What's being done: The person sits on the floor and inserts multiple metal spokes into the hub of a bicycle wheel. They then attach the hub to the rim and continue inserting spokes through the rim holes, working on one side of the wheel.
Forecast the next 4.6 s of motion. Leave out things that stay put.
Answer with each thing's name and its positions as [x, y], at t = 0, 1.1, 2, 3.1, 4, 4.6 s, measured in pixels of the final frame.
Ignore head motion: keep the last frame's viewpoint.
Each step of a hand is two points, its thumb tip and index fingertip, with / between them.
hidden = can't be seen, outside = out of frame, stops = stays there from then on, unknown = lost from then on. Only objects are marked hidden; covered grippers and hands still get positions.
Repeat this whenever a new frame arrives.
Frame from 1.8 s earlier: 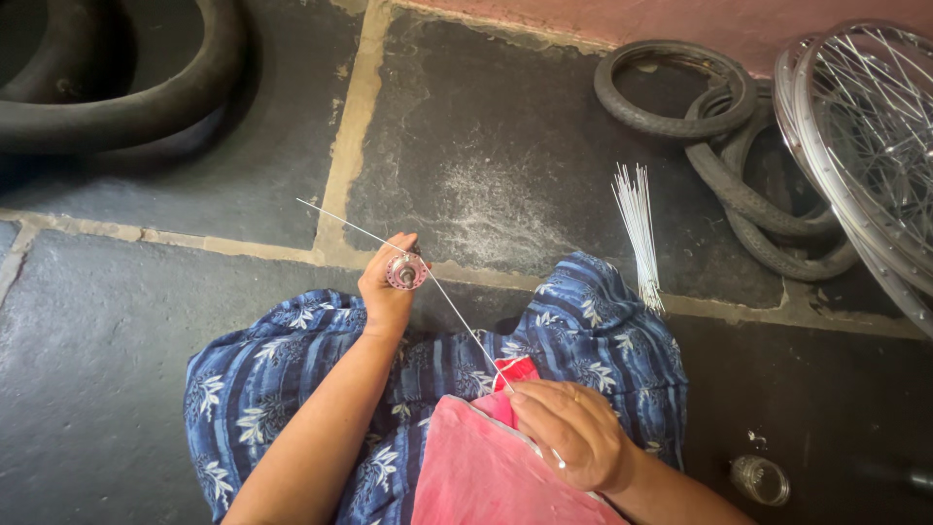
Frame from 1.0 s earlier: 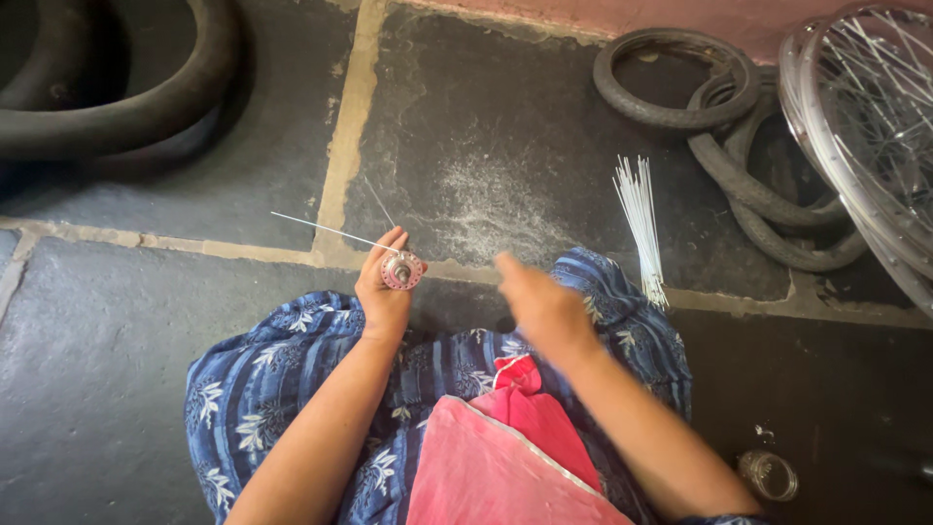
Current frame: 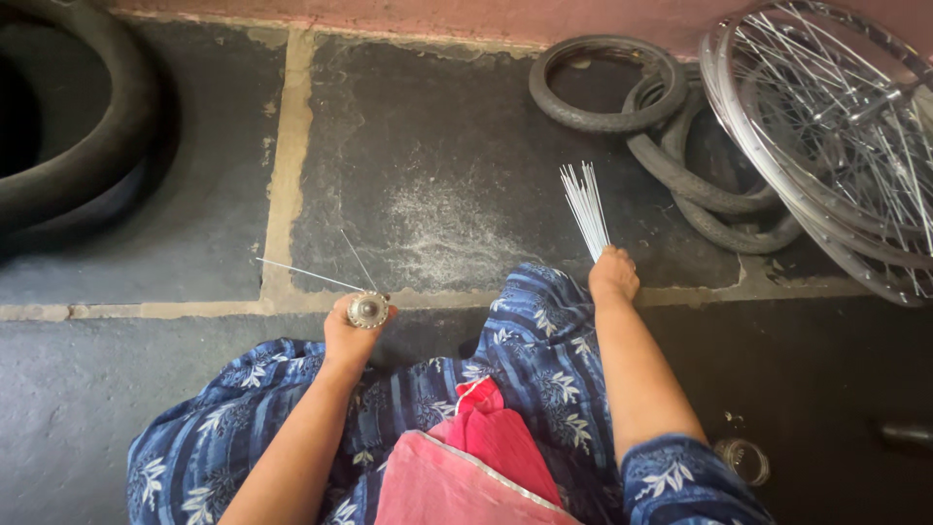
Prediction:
metal bicycle wheel hub: [367, 311] [365, 314] [366, 312] [384, 311] [374, 314] [352, 296]
thin metal spoke: [309, 273] [296, 303] [281, 305] [278, 306] [300, 300] hidden
thin metal spoke: [359, 260] [321, 262] [290, 329] [287, 326] [307, 319] hidden
thin metal spoke: hidden [432, 358] [447, 420] hidden hidden hidden
left hand: [392, 307]/[381, 297] [383, 309]/[361, 279] [393, 304]/[359, 276] [401, 306]/[383, 278] [400, 310]/[375, 284] [385, 293]/[363, 286]
right hand: [606, 252]/[607, 247] [461, 417]/[442, 393] [469, 467]/[463, 453] [526, 278]/[520, 268] [618, 279]/[618, 278] [609, 261]/[605, 253]

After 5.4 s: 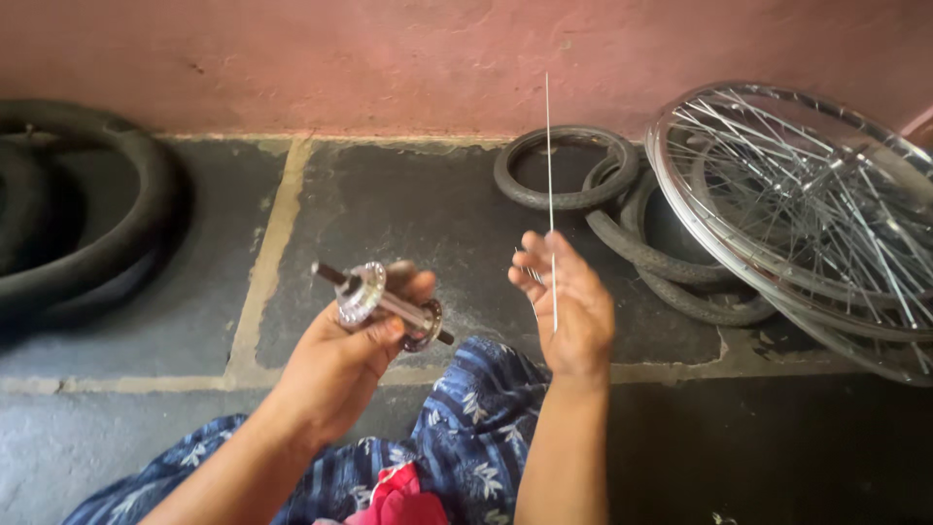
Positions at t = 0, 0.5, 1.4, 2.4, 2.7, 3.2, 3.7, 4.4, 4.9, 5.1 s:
metal bicycle wheel hub: [388, 303] [429, 297] [426, 297] [407, 291] [418, 295] [448, 308] [435, 303] [460, 284] [442, 300] [437, 301]
thin metal spoke: hidden [339, 265] [299, 269] [278, 273] [298, 266] [322, 275] [348, 292] hidden hidden hidden
thin metal spoke: [551, 204] [705, 313] [519, 376] hidden hidden hidden hidden hidden hidden hidden
left hand: [398, 326]/[406, 273] [453, 307]/[442, 268] [445, 302]/[433, 268] [426, 299]/[416, 271] [434, 310]/[423, 267] [453, 322]/[449, 276] [451, 335]/[423, 291] [287, 280]/[262, 247] [450, 334]/[426, 267] [462, 330]/[421, 270]
right hand: [553, 288]/[550, 239] [642, 370]/[636, 356] [576, 415]/[581, 458] [515, 276]/[520, 258] [479, 311]/[497, 262] [427, 319]/[428, 284] [421, 318]/[422, 295] [429, 294]/[443, 280] [424, 300]/[438, 271] [420, 300]/[432, 274]

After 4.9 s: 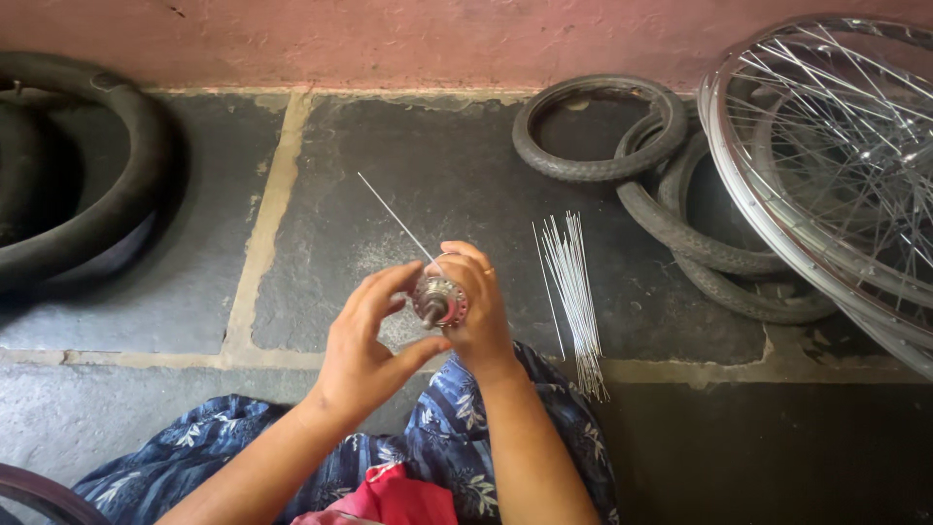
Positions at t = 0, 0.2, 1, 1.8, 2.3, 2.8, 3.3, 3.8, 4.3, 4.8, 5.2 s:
metal bicycle wheel hub: [439, 299] [431, 302] [410, 309] [367, 288] [344, 270] [355, 279] [382, 302] [364, 288] [388, 270] [404, 266] [398, 289]
left hand: [445, 343]/[416, 265] [459, 338]/[411, 267] [441, 333]/[404, 278] [385, 296]/[359, 271] [342, 271]/[328, 253] [361, 299]/[337, 263] [387, 315]/[362, 285] [370, 297]/[349, 271] [369, 287]/[357, 263] [397, 322]/[410, 254] [428, 322]/[407, 251]
right hand: [419, 297]/[434, 266] [414, 299]/[428, 269] [406, 301]/[408, 254] [392, 319]/[387, 265] [386, 314]/[395, 299] [405, 317]/[409, 308] [445, 271]/[442, 249] [373, 317]/[384, 277] [405, 300]/[423, 251] [428, 293]/[440, 249] [419, 315]/[413, 270]

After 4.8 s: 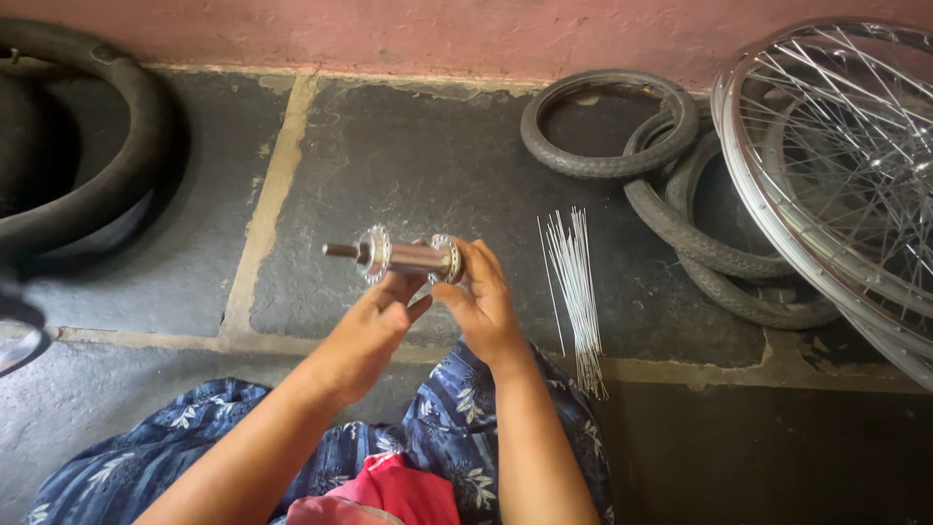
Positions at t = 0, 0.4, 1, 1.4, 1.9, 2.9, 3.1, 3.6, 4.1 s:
metal bicycle wheel hub: [410, 257] [403, 280] [393, 328] [404, 357] [383, 388] [226, 392] [219, 389] [267, 377] [251, 332]
thin metal spoke: hidden hidden [233, 295] [235, 316] [199, 360] outside outside outside outside
thin metal spoke: [551, 286] [551, 286] [551, 286] [551, 286] [518, 266] outside outside outside [292, 445]
left hand: [401, 314]/[415, 245] [433, 315]/[414, 242] [413, 337]/[418, 319] [419, 362]/[425, 344] [396, 395]/[402, 370] [272, 383]/[247, 337] [249, 370]/[234, 326] [282, 368]/[268, 319] [290, 345]/[265, 286]
right hand: [433, 285]/[446, 242] [423, 307]/[418, 262] [540, 269]/[551, 240] [567, 291]/[568, 291] [555, 281]/[554, 270] outside outside [314, 499]/[273, 478] [535, 334]/[545, 310]

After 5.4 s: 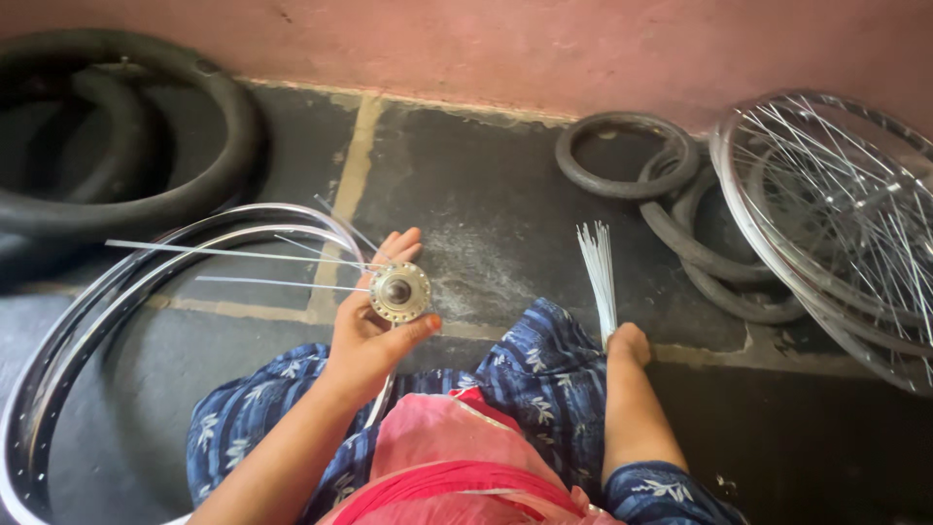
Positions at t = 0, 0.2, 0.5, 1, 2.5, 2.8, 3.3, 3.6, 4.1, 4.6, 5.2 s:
metal bicycle wheel hub: [398, 290] [388, 308] [381, 311] [384, 315] [395, 315] [403, 314] [408, 309] [409, 309] [410, 302] [410, 298] [409, 309]
thin metal spoke: [241, 254] [216, 249] [214, 252] [197, 246] [184, 239] [196, 233] [218, 246] [210, 252] [249, 251] [208, 244] [191, 258]
thin metal spoke: hidden hidden [627, 296] [602, 275] [610, 427] [601, 427] hidden hidden hidden hidden hidden
left hand: [436, 325]/[420, 255] [430, 339]/[416, 270] [424, 343]/[414, 277] [420, 340]/[412, 283] [415, 329]/[417, 304] [404, 328]/[425, 299] [400, 323]/[430, 287] [400, 328]/[428, 293] [405, 329]/[431, 292] [403, 329]/[432, 284] [401, 340]/[431, 300]
right hand: [615, 332]/[619, 331] [624, 321]/[627, 327] [643, 320]/[644, 317] [678, 305]/[672, 293] outside/[812, 478] outside/[790, 473] [529, 299]/[528, 261] [573, 293]/[578, 283] [613, 310]/[618, 309] [605, 317]/[616, 315] [630, 302]/[630, 291]

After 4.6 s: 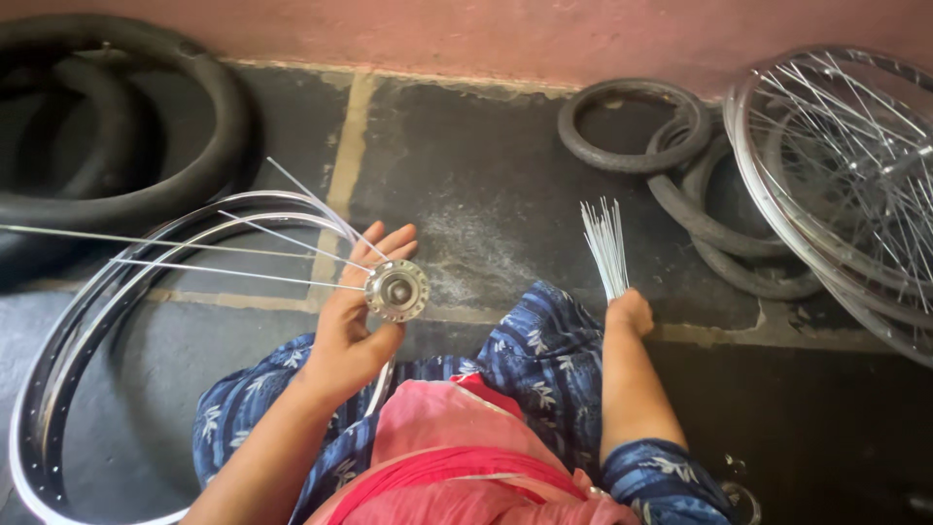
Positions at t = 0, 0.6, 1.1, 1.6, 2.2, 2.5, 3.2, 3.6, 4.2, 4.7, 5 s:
metal bicycle wheel hub: [397, 290] [395, 302] [396, 308] stops
thin metal spoke: [175, 244] [155, 259] [154, 264] [158, 264] [158, 263] [160, 261] [166, 263] stops
thin metal spoke: hidden hidden [654, 434] [623, 431] [624, 425] [620, 425] [619, 425] [624, 426] [623, 422] [622, 421] [616, 432]
right hand: [611, 297]/[622, 295] [634, 284]/[634, 272] outside/[833, 477] outside/[793, 496] outside/[802, 478] outside/[800, 482] outside/[797, 477] outside/[791, 482] outside/[811, 472] [776, 479]/outside outside/[782, 487]

